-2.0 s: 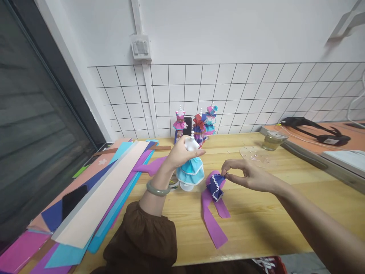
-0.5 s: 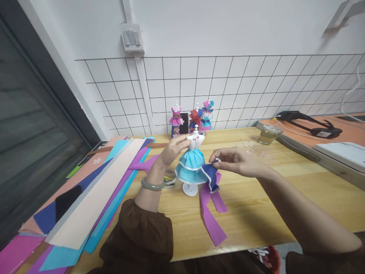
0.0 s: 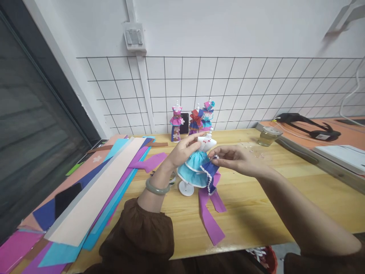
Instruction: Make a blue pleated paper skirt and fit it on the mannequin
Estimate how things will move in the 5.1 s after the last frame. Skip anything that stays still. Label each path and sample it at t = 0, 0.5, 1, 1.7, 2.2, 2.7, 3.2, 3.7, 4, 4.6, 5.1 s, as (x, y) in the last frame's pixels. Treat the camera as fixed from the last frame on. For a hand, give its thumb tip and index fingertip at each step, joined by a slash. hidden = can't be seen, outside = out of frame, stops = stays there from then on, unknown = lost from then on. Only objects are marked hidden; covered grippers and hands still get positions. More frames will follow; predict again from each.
dark blue pleated paper strip with white trim: (210, 174) (215, 171) (218, 168) (220, 164) (220, 163) (220, 164) (218, 164) (218, 164) (218, 163) (215, 164) (211, 164)
left hand: (202, 144)/(206, 134) (206, 145)/(201, 146) (208, 149)/(208, 146) (212, 153)/(210, 147) (212, 153)/(208, 148) (211, 152)/(208, 147) (214, 153)/(205, 147) (212, 152)/(205, 147) (213, 153)/(206, 148) (212, 152)/(204, 147) (208, 151)/(198, 146)
right hand: (214, 162)/(211, 160) (214, 158)/(212, 153) (216, 153)/(214, 147) (217, 148)/(211, 135) (217, 146)/(212, 133) (218, 148)/(212, 134) (215, 148)/(209, 134) (215, 147)/(210, 133) (215, 145)/(212, 132) (213, 147)/(209, 133) (219, 158)/(215, 148)

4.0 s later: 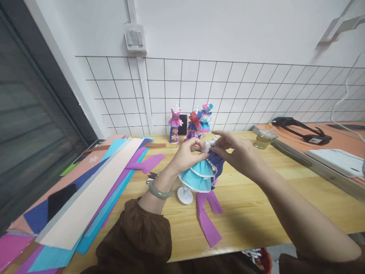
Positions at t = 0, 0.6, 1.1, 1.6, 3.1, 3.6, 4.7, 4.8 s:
white mannequin with light blue tiered skirt: (198, 169) (197, 168) (192, 168) (194, 169) (199, 172) (201, 175) stops
dark blue pleated paper strip with white trim: (216, 165) (213, 165) (209, 166) (219, 167) (225, 173) (225, 174) (227, 173) (228, 173)
left hand: (211, 155)/(204, 149) (210, 153)/(202, 149) (207, 153)/(197, 148) (207, 153)/(197, 148) (213, 158)/(206, 151) (214, 160)/(207, 151) (213, 161)/(211, 148) (213, 162)/(212, 149)
right hand: (214, 147)/(211, 134) (211, 149)/(207, 135) (217, 159)/(213, 150) (218, 161)/(215, 160) (217, 162)/(214, 159) (218, 163)/(217, 161) (220, 163)/(222, 163) (219, 163)/(222, 163)

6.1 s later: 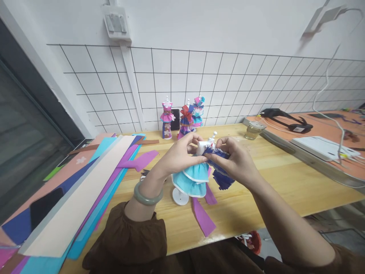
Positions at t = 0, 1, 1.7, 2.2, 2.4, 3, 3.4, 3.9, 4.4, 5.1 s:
dark blue pleated paper strip with white trim: (221, 167) (222, 168) (222, 171) (221, 171) (220, 173) stops
left hand: (208, 160)/(205, 143) (205, 156)/(200, 143) (204, 155)/(201, 141) (205, 153)/(202, 142) (204, 152)/(201, 142) (204, 156)/(203, 142) (205, 156)/(203, 143) (207, 161)/(206, 145) (206, 158)/(205, 145) (209, 161)/(208, 146)
right hand: (207, 154)/(216, 149) (210, 157)/(213, 147) (212, 161)/(208, 159) (212, 158)/(208, 157) (211, 162)/(207, 156) (210, 162)/(207, 161) (208, 164)/(207, 164) (208, 166)/(209, 166) (213, 168)/(211, 171) (212, 165)/(210, 162)

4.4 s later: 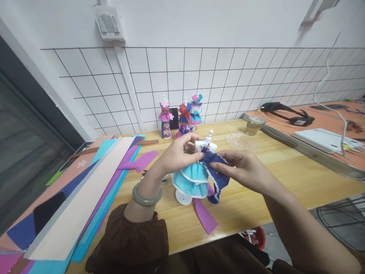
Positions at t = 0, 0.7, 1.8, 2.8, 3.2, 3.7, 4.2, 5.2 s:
dark blue pleated paper strip with white trim: (218, 174) (219, 173) (220, 173) (223, 173) (225, 176) (229, 179) (224, 176) (227, 179)
left hand: (205, 156)/(204, 143) (208, 159)/(207, 144) (208, 160)/(207, 144) (214, 164)/(211, 145) (212, 163)/(210, 144) stops
right hand: (212, 166)/(210, 169) (211, 163)/(209, 160) (209, 157)/(216, 129) (211, 156)/(212, 132) (217, 160)/(216, 136) (218, 161)/(216, 138) (215, 159)/(213, 137) (214, 158)/(213, 136)

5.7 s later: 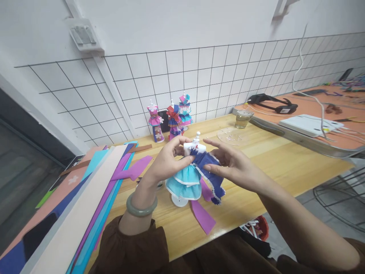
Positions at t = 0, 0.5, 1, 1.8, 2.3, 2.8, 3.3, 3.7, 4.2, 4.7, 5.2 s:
dark blue pleated paper strip with white trim: (212, 173) (218, 176) (218, 179) (218, 179) (219, 183) (218, 182) (217, 184) (217, 183) (216, 184) (217, 184) (219, 182)
left hand: (195, 158)/(193, 145) (196, 159)/(193, 145) (196, 157)/(193, 144) (198, 156)/(195, 144) (198, 155)/(196, 145) (198, 156)/(196, 145) (199, 157)/(197, 146) (199, 157)/(197, 146) (200, 159)/(198, 146) (200, 159)/(198, 148) (202, 165)/(200, 147)
right hand: (206, 166)/(202, 141) (208, 168)/(203, 166) (206, 168)/(203, 170) (205, 163)/(203, 165) (203, 166)/(202, 168) (204, 166)/(201, 163) (201, 166)/(197, 163) (203, 173)/(208, 176) (203, 173)/(206, 177) (203, 168)/(206, 176) (211, 173)/(209, 173)

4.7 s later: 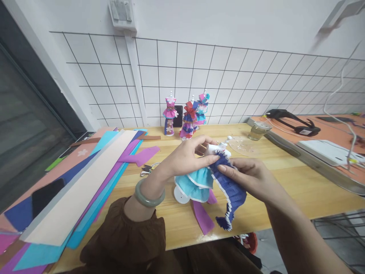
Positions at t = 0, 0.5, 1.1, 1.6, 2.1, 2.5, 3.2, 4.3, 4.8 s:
dark blue pleated paper strip with white trim: (232, 189) (234, 187) (231, 187) (232, 185) (234, 183) (238, 181) stops
right hand: (220, 169)/(220, 178) (227, 176)/(222, 175) (225, 169)/(227, 167) (228, 168)/(226, 173) (230, 171)/(226, 173) (230, 165)/(227, 169) (228, 164)/(229, 167) (229, 164)/(230, 166) (228, 163)/(232, 165)

